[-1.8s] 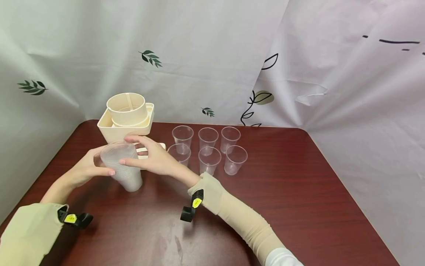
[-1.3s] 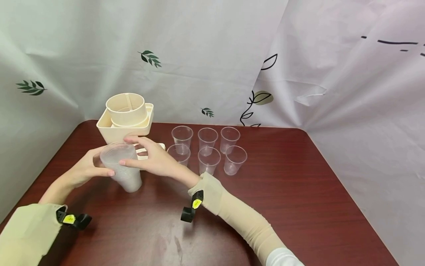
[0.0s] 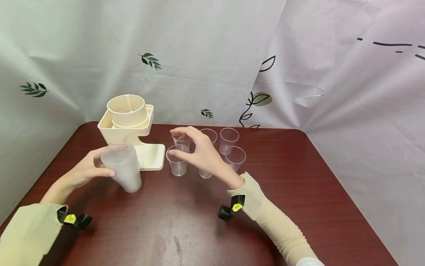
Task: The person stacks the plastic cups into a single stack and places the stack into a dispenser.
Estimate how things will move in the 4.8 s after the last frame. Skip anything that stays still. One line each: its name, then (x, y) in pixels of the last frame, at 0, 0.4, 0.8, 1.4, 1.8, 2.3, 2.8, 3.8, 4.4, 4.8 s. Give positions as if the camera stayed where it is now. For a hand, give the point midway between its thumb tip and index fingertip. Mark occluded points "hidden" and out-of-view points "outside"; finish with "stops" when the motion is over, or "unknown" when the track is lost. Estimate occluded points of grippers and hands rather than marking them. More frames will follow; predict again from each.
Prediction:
right hand: (166, 144) (185, 141) (199, 137) (218, 137) (229, 139) (238, 142) (237, 148) (233, 158) stops

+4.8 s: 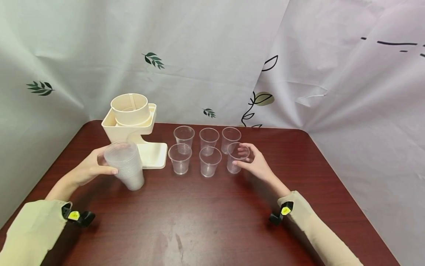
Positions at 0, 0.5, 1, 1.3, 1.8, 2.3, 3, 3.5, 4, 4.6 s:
clear plastic cup: (236, 157) (238, 153) (237, 149) (236, 147) (233, 142) (225, 139) (211, 136) (201, 133) (188, 131) (175, 128)
right hand: (235, 155) (235, 150) (235, 145) (233, 142) (230, 136) (222, 134) (207, 130) (195, 127) (184, 125) (171, 121)

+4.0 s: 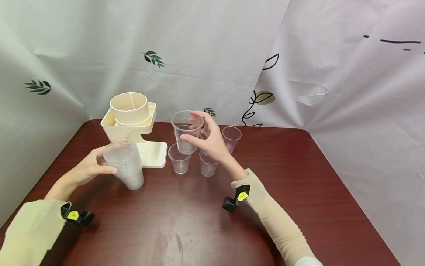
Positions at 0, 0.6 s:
clear plastic cup: (187, 132) (174, 128)
right hand: (183, 124) (171, 121)

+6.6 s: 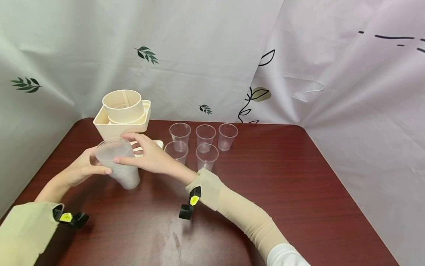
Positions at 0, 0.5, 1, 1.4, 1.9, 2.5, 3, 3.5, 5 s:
right hand: (113, 148) (116, 150) (136, 150) (153, 148) (173, 144) (200, 137) (220, 135) (235, 134) (223, 133)

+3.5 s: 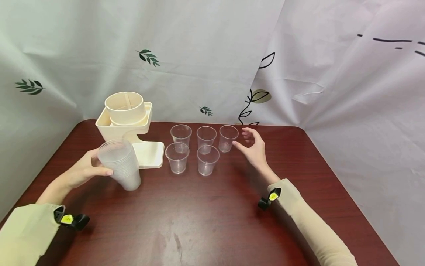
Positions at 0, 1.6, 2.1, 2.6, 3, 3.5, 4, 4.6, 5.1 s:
clear plastic cup: (228, 138) (228, 138) (229, 139) (232, 136) (233, 133) (233, 131) (231, 127) (225, 126) (217, 124)
right hand: (236, 136) (224, 135) (225, 134) (228, 130) (230, 127) (230, 124) (227, 119) (220, 118) (212, 116)

